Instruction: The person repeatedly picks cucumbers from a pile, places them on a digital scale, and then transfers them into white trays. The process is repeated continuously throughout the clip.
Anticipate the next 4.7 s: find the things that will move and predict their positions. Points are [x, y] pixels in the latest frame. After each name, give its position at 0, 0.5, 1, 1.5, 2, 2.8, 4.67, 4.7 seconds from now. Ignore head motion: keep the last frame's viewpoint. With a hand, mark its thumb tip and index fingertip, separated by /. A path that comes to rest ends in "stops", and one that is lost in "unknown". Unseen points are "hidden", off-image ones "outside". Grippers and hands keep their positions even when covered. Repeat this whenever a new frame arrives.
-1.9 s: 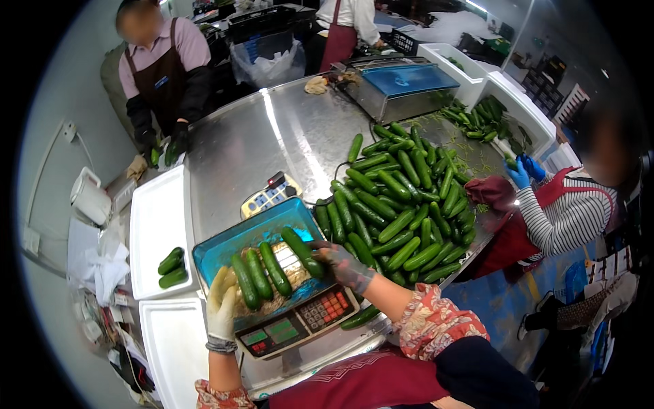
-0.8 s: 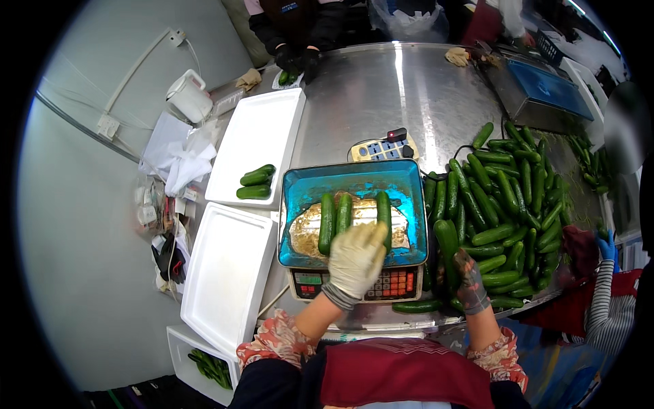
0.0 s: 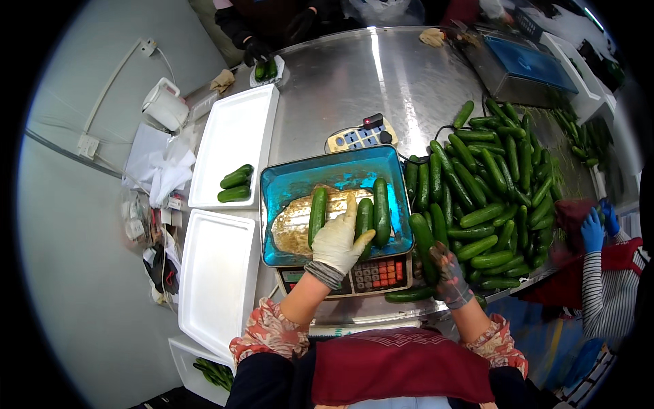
long green cucumber: [424, 246] [394, 311] [479, 244] [475, 226] hidden hidden hidden hidden
small green cucumber: [318, 216] [309, 214] [280, 208] stops
small green cucumber: [364, 225] [353, 198] [351, 213] stops
small green cucumber: [381, 211] [381, 211] [377, 199] [353, 218] [343, 220] [370, 222] [351, 227] [351, 227]
slender green cucumber: hidden hidden hidden hidden hidden [440, 225] [434, 253] [434, 253]
left hand: [368, 233]/[350, 194] [352, 217]/[354, 187] [385, 222]/[379, 184] [362, 213]/[376, 219] [361, 229]/[356, 210] [373, 243]/[369, 207] [359, 239]/[349, 213] [360, 239]/[350, 213]
right hand: [446, 253]/[427, 246] [404, 322]/[393, 304] [475, 261]/[486, 240] [473, 247]/[483, 223] [441, 252]/[452, 224] [458, 256]/[461, 229] [521, 152]/[524, 148] [520, 152]/[524, 148]

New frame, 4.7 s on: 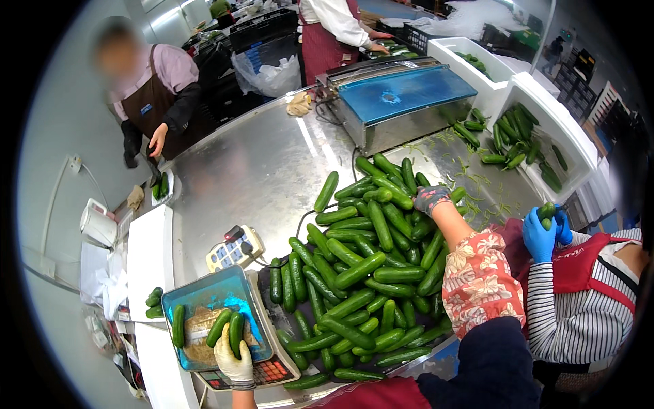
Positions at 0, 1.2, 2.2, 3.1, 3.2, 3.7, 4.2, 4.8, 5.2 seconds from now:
small green cucumber: [179, 326] [179, 326] [179, 326] [185, 323] [186, 323] [190, 321] [191, 316] [162, 336] [135, 315]
small green cucumber: [219, 327] [219, 327] [219, 327] [219, 327] [219, 327] [219, 327] [203, 328] [162, 333] [135, 311]
small green cucumber: [236, 333] [231, 325] [207, 320] [207, 320] [207, 320] [227, 313] [215, 318] [167, 322] [139, 295]
small green cucumber: hidden [325, 291] [181, 315] [200, 293] [199, 294] [205, 310] [207, 315] hidden hidden
left hand: [242, 344]/[225, 326] [240, 333]/[218, 320] [168, 358]/[156, 345] [197, 303]/[196, 284] [196, 304]/[190, 280] [200, 323]/[177, 296] [197, 323]/[200, 307] [181, 344]/[180, 323] [130, 314]/[142, 287]
right hand: [412, 201]/[420, 192] [327, 236]/[325, 234] [331, 361]/[327, 352] [272, 383]/[272, 372] [264, 381]/[262, 369] [235, 305]/[237, 287] [220, 319]/[225, 302] [181, 347]/[167, 315] [163, 329]/[150, 307]

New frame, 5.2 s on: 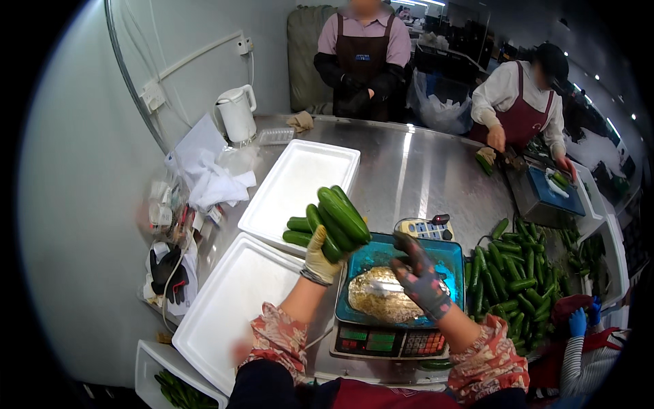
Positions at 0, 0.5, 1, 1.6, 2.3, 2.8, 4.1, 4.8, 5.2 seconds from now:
small green cucumber: [321, 231] [293, 191] [317, 178] stops
small green cucumber: [336, 227] [304, 184] [326, 164] stops
small green cucumber: [344, 215] [306, 174] [330, 157] stops
left hand: [321, 227]/[345, 209] [293, 179]/[302, 179] [299, 173]/[303, 182] [337, 189]/[348, 188] [459, 332]/[474, 315] [451, 306]/[463, 293] [482, 343]/[495, 319] [494, 310]/[503, 287] [496, 308]/[496, 293]
right hand: [393, 264]/[396, 235] [489, 322]/[491, 312] [471, 342]/[471, 330] [436, 354]/[433, 343] [492, 325]/[502, 311] [523, 294]/[530, 281] [527, 296]/[535, 285] [533, 251]/[539, 239] [529, 266]/[526, 256]

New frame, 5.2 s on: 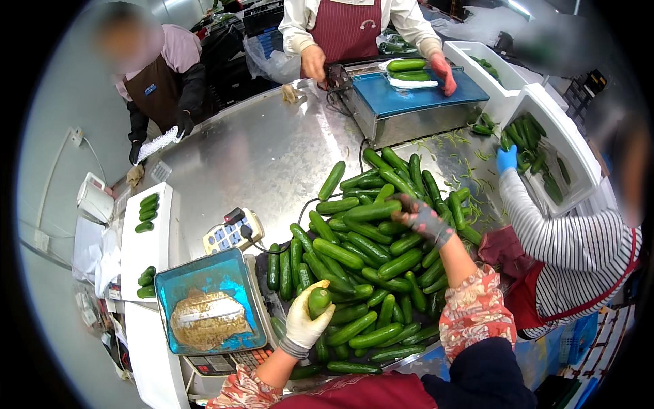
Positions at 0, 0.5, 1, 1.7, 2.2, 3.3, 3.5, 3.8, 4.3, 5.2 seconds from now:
plump green cucumber: [319, 302] [325, 305] [330, 306] [369, 292] [343, 293] [339, 292] [348, 300] hidden hidden hidden
bunch of green cucumbers: hidden hidden hidden hidden hidden hidden hidden [371, 293] [359, 311] [304, 324]
left hand: [332, 307]/[324, 287] [338, 310]/[325, 289] [337, 314]/[328, 295] [364, 302]/[365, 283] [344, 305]/[335, 289] [344, 302]/[328, 270] [349, 298]/[342, 269] [360, 294]/[370, 259] [340, 307]/[349, 267] [299, 333]/[320, 302]
right hand: [392, 218]/[386, 203] [382, 228]/[386, 220] [416, 196]/[418, 184] [397, 237]/[403, 224] [393, 223]/[395, 216] [401, 257]/[401, 245] [404, 259]/[402, 246] [382, 287]/[371, 276] [377, 270]/[364, 249] [323, 347]/[318, 322]

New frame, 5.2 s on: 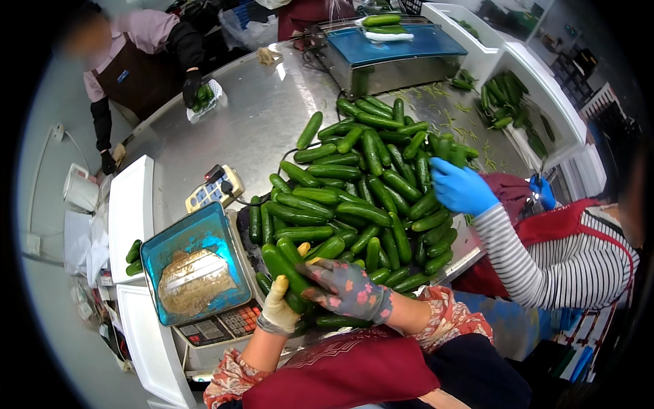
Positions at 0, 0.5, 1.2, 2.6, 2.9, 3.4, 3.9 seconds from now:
bunch of green cucumbers: [288, 272] [286, 299] [284, 314] [200, 274] [190, 282] [190, 282] [205, 272]
left hand: [281, 278]/[303, 249] [260, 305]/[308, 276] [261, 324]/[305, 291] [178, 276]/[174, 261] [150, 293]/[148, 277] [140, 308]/[143, 292] [175, 269]/[183, 263]
right hand: [309, 294]/[301, 267] [400, 241]/[398, 235] [398, 196]/[393, 170] [224, 275]/[216, 260] [254, 305]/[255, 283] [258, 325]/[258, 312] [233, 251]/[239, 247]

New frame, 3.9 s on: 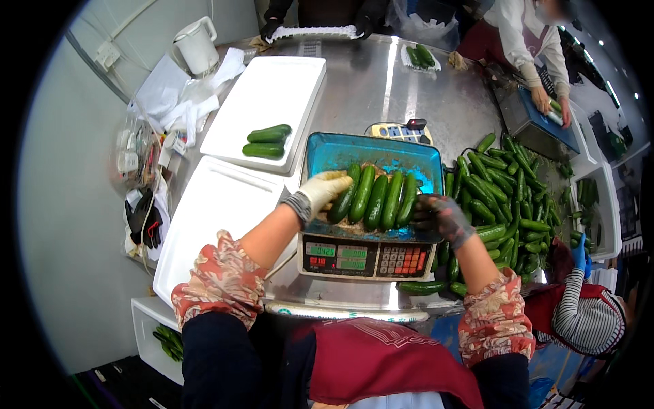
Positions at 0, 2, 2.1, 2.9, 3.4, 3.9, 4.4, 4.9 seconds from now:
bunch of green cucumbers: [375, 198] [242, 141] [239, 141] [256, 106] [287, 91] stops
handful of large cucumbers: hidden hidden hidden hidden hidden [500, 236] [470, 252] [491, 250]
left hand: [349, 179]/[347, 178] [217, 147]/[244, 121] [216, 146]/[242, 121] [229, 105]/[241, 115] [311, 132]/[324, 132] [487, 240]/[490, 248] [480, 262]/[479, 261] [483, 260]/[496, 230]
right hand: [426, 195]/[419, 194] [464, 223]/[461, 214] [468, 229]/[465, 221] [470, 281]/[469, 271] [508, 224]/[511, 227] [509, 254]/[516, 237] [498, 212]/[498, 211] [498, 222]/[501, 211]

